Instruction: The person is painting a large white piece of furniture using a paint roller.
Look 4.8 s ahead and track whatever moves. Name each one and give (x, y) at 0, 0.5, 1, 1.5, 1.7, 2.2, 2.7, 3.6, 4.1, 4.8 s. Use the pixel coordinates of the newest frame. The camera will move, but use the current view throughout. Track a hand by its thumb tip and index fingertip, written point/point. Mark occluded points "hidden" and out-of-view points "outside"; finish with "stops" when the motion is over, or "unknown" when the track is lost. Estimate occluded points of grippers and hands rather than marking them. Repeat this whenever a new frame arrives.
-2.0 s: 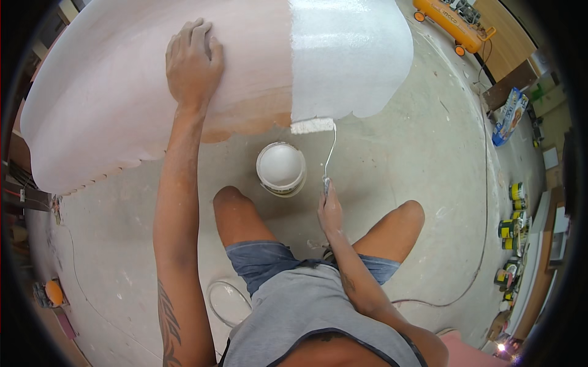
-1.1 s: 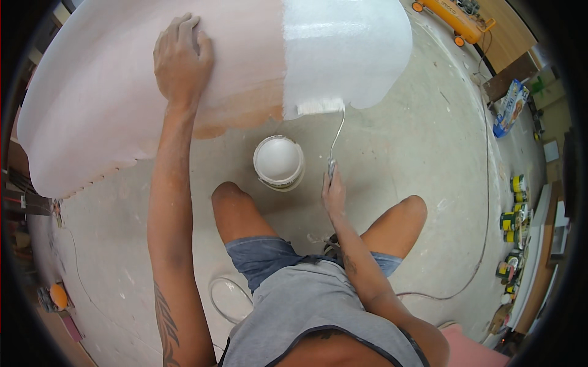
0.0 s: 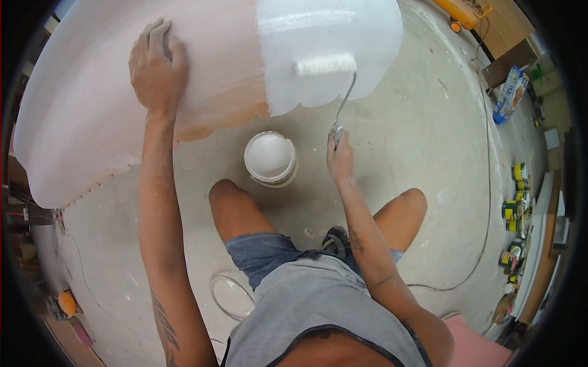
small white paint roller: (326, 65) (294, 118) (298, 100) (296, 85) (290, 4) hidden outside hidden (348, 41) outside
right hand: (331, 139)/(335, 136) (310, 176)/(315, 173) (306, 160)/(312, 157) (303, 159)/(309, 158) (308, 115)/(316, 108) outside (341, 2)/(349, 0) outside (383, 148)/(393, 123) outside

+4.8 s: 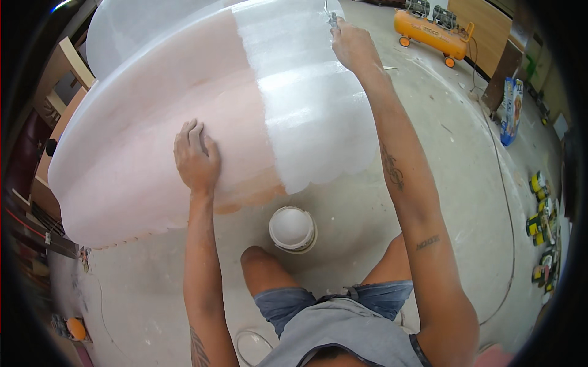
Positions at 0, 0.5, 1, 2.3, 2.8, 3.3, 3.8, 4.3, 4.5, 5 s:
small white paint roller: (327, 7) (357, 111) (344, 59) (341, 149) (321, 103) (320, 161) (291, 96) (328, 187) (339, 156) (326, 90)
right hand: (336, 34)/(340, 24) (395, 194)/(399, 172) (385, 127)/(388, 108) (363, 218)/(369, 204) (347, 193)/(355, 176) (339, 226)/(345, 211) (324, 185)/(333, 163) (339, 241)/(343, 237) (345, 217)/(349, 212) (358, 174)/(364, 175)

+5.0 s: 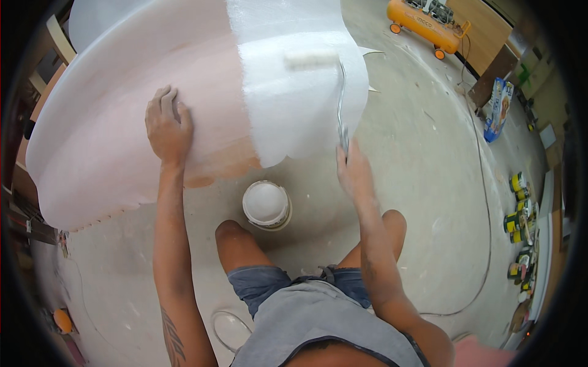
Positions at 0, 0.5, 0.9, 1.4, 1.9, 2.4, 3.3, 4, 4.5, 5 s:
small white paint roller: (312, 61) (334, 152) (326, 40) (336, 153) (334, 89) (340, 150) outside (229, 19) outside (244, 75)
left hand: (179, 105)/(175, 90) (179, 104)/(175, 90) (179, 104)/(176, 90) (177, 104)/(174, 90) (173, 104)/(170, 90) (174, 105)/(172, 91) (178, 104)/(176, 90) (161, 106)/(160, 96) (147, 99)/(144, 92) (148, 97)/(145, 90)
right hand: (339, 149)/(346, 151) (343, 206)/(346, 206) (352, 122)/(358, 126) (350, 203)/(353, 203) (351, 160)/(355, 163) (348, 200)/(351, 201) (336, 6)/(336, 10) (277, 76)/(280, 44) (263, 56)/(269, 43) (292, 169)/(296, 136)

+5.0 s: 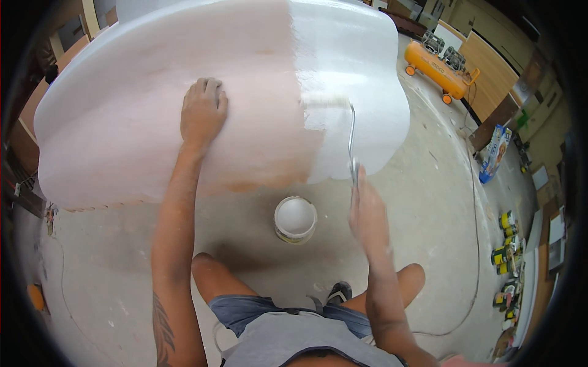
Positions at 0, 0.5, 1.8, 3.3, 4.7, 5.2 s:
small white paint roller: (326, 101) outside (327, 140) (315, 189) (325, 80) (316, 43)
right hand: (354, 187)/(361, 161) (340, 55)/(341, 40) (324, 219)/(339, 204) (320, 246)/(329, 233) (352, 150)/(360, 128) (346, 113)/(354, 97)

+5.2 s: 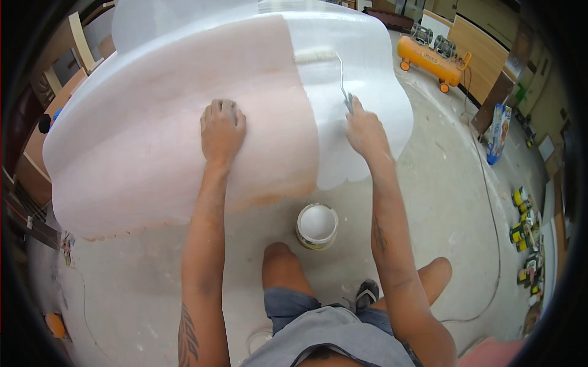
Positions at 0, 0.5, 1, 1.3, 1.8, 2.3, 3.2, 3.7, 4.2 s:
small white paint roller: (315, 56) (316, 82) (346, 86) (328, 18) (352, 117) (357, 156) (364, 136) (352, 24) (368, 114)
left hand: (236, 112)/(231, 106) (233, 111)/(228, 106) (234, 111)/(230, 106) (235, 110)/(231, 106) (233, 111)/(229, 106) (236, 114)/(230, 106) (244, 133)/(232, 117) (264, 156)/(238, 137) (259, 158)/(233, 140)
right hand: (352, 118)/(356, 102) (357, 139)/(361, 121) (378, 146)/(383, 130) (359, 65)/(362, 55) (382, 192)/(387, 174) (369, 225)/(377, 210) (381, 211)/(389, 191) (373, 79)/(372, 64) (398, 192)/(400, 169)

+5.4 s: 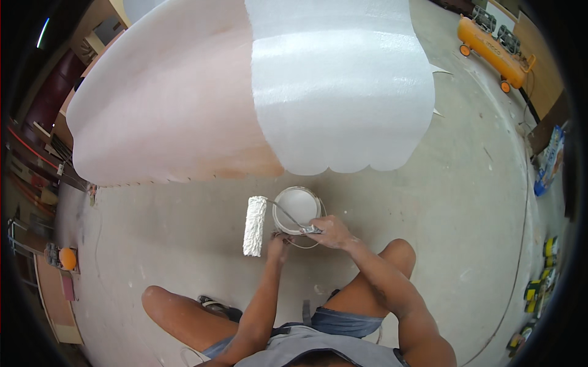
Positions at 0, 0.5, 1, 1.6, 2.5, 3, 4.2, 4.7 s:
small white paint roller: (255, 226) (334, 173) (388, 247) (386, 332) (200, 220) (184, 212) (198, 216) (193, 213)
white paint bucket with yellow label: (297, 211) (304, 209) (301, 209) (268, 214) (228, 213) (238, 207) stops
left hand: (287, 233)/(286, 227) (307, 234)/(306, 227) (290, 209)/(302, 205) (242, 200)/(251, 196) (209, 242)/(213, 237) (223, 240)/(223, 229) (207, 230)/(212, 229) (206, 230)/(212, 229)
right hand: (308, 232)/(312, 227) (319, 252)/(326, 266) (289, 294)/(291, 310) (264, 312)/(263, 325) (214, 285)/(221, 275) (196, 240)/(203, 234) (211, 243)/(213, 231) (207, 242)/(210, 231)

